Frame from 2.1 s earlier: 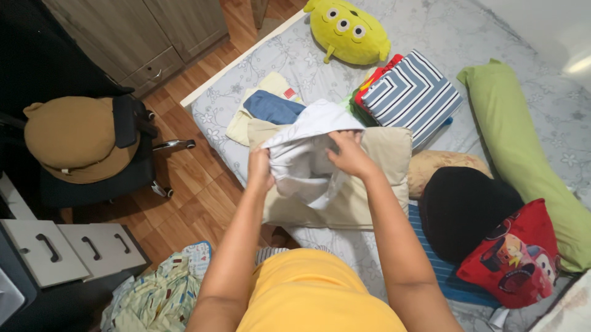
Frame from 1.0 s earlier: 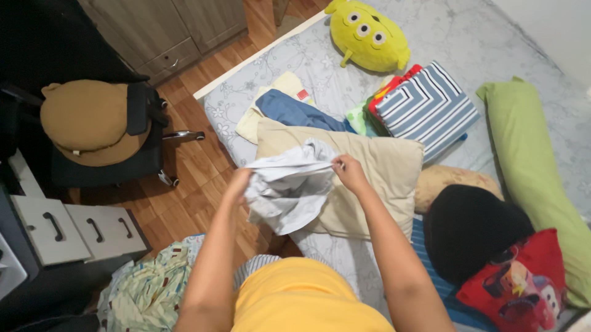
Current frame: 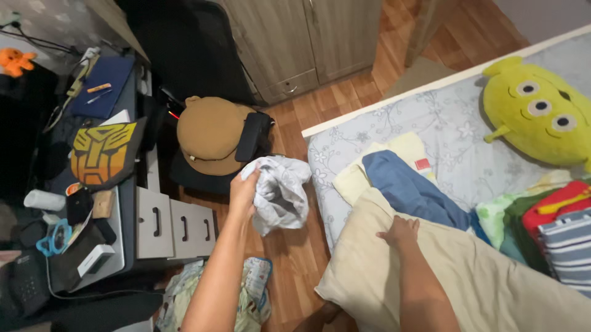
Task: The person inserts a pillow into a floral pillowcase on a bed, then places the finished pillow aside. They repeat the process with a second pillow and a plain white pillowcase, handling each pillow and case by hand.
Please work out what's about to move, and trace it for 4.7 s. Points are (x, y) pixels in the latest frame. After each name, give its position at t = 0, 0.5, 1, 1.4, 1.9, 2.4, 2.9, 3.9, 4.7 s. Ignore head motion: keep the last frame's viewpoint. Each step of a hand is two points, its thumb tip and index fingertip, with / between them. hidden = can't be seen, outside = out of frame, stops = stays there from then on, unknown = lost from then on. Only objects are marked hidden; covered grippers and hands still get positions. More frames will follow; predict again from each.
white floral pillowcase: (279, 192) (291, 200) (316, 221) (326, 224) (382, 237) (454, 313) outside (509, 282) (435, 209)
beige pillow: (434, 277) (448, 311) outside outside hidden hidden hidden hidden hidden
left hand: (260, 169)/(260, 164) (249, 166)/(267, 166) (289, 181)/(307, 182) (320, 187)/(320, 190) (414, 201)/(400, 204) outside outside outside/(503, 302) (343, 247)/(362, 209)
right hand: (374, 232)/(396, 210) (382, 237)/(392, 227) (405, 294)/(407, 271) outside outside outside outside/(541, 331) (521, 311)/(526, 279) (502, 295)/(491, 267)

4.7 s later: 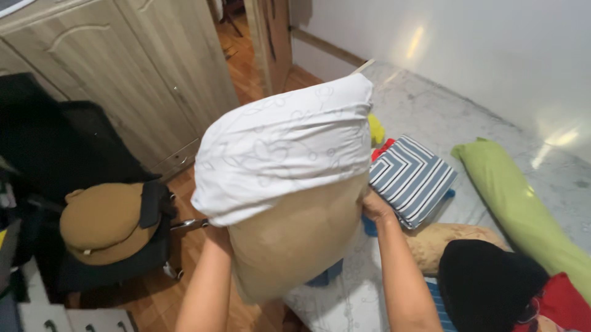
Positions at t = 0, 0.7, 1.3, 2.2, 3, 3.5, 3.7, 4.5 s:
white floral pillowcase: (284, 148) (314, 152) (344, 168) (367, 154) (378, 142) (344, 154) (337, 168) (339, 158)
beige pillow: (294, 231) (327, 245) (339, 277) (337, 271) (343, 248) (325, 243) (302, 242) (297, 248)
left hand: (229, 170)/(238, 155) (308, 171)/(311, 150) (380, 257)/(390, 245) (345, 218)/(351, 212) (281, 133)/(282, 131) (284, 156)/(291, 153) (309, 173)/(310, 166) (315, 155)/(316, 144)
right hand: (348, 192)/(342, 185) (336, 218)/(349, 206) (353, 207)/(360, 196) (432, 175)/(428, 164) (445, 202)/(434, 189) (391, 194)/(387, 202) (348, 211)/(342, 219) (328, 220)/(336, 194)

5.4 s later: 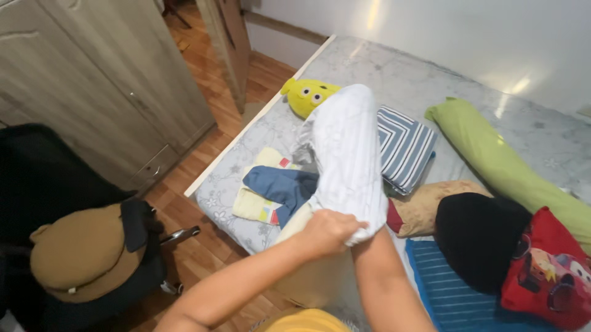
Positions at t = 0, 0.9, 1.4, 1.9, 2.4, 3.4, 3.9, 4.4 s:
white floral pillowcase: (346, 157) (321, 160) (254, 163) (228, 228) (277, 256) (183, 286) (226, 289) (139, 262)
beige pillow: (319, 267) (315, 254) (292, 259) (300, 301) outside outside (167, 306) (201, 268)
left hand: (348, 236)/(363, 227) (325, 200)/(321, 194) (281, 209)/(277, 201) (203, 271)/(192, 260) (262, 326)/(251, 318) outside outside/(141, 318) (108, 314)/(124, 298)
right hand: (334, 143)/(335, 128) (367, 197)/(372, 188) (316, 182)/(312, 173) (311, 232)/(311, 230) (308, 210)/(304, 206) (216, 245)/(221, 236) (192, 212)/(197, 196) (220, 238)/(225, 232)

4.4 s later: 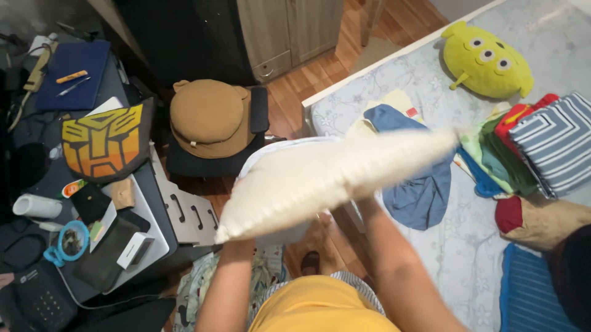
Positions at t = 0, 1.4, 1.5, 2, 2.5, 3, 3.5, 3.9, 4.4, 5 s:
white floral pillowcase: (277, 149) (346, 163) (352, 155) (318, 163) (269, 113) (270, 199) (332, 229) (341, 235) (324, 214) (484, 198)
beige pillow: (323, 180) (293, 238) (291, 233) (281, 249) (260, 203) (298, 177) (322, 186) (335, 194) (326, 177) (497, 158)
left hand: (249, 178)/(258, 172) (314, 197)/(308, 188) (308, 178)/(311, 171) (294, 177)/(297, 170) (253, 162)/(255, 151) (256, 149)/(255, 137) (271, 215)/(280, 206) (293, 244)/(284, 231) (260, 212)/(257, 204) (367, 171)/(397, 144)
right hand: (345, 162)/(349, 160) (320, 167)/(314, 157) (321, 161)/(316, 151) (283, 210)/(274, 199) (332, 207)/(328, 191) (358, 195)/(352, 189) (404, 172)/(398, 169) (414, 166)/(416, 162) (423, 153)/(421, 149) outside

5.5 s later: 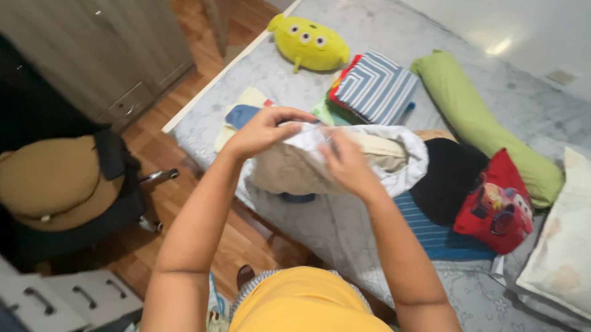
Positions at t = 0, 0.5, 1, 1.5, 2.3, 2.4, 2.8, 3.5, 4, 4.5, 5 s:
white floral pillowcase: (332, 161) (341, 153) (329, 180) (328, 194) (341, 182) (337, 173) (364, 116) (339, 111) (322, 125) (506, 154) outside
beige pillow: (377, 152) (368, 129) hidden hidden hidden hidden hidden hidden hidden hidden hidden
left hand: (301, 129)/(313, 122) (272, 147)/(272, 141) (265, 188)/(260, 184) (331, 157)/(340, 127) (286, 190)/(291, 168) (279, 172)/(281, 152) (299, 113)/(312, 99) (230, 150)/(247, 149) (308, 121)/(324, 120) (485, 131)/(495, 133) outside
right hand: (326, 150)/(332, 129) (413, 144)/(416, 124) (387, 159)/(388, 158) (350, 185)/(349, 183) (384, 183)/(383, 172) (382, 195)/(379, 165) (337, 131)/(333, 100) (447, 109)/(429, 104) (379, 194)/(379, 195) (481, 268)/(472, 260) outside

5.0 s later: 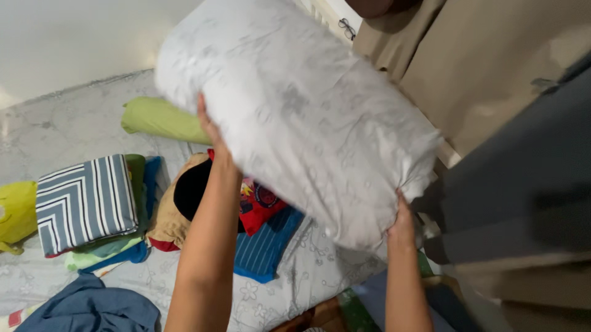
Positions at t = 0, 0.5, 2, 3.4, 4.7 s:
white floral pillowcase: (295, 120) (341, 105) (355, 145) (371, 120) (364, 226)
left hand: (210, 104)/(215, 104) (271, 181)/(270, 182) (301, 257)/(303, 252) (355, 216)/(352, 215) (314, 293)/(315, 287)
right hand: (394, 190)/(386, 186) (358, 188)/(369, 163) (351, 213)/(350, 215) (385, 187)/(380, 192) (366, 299)/(361, 296)

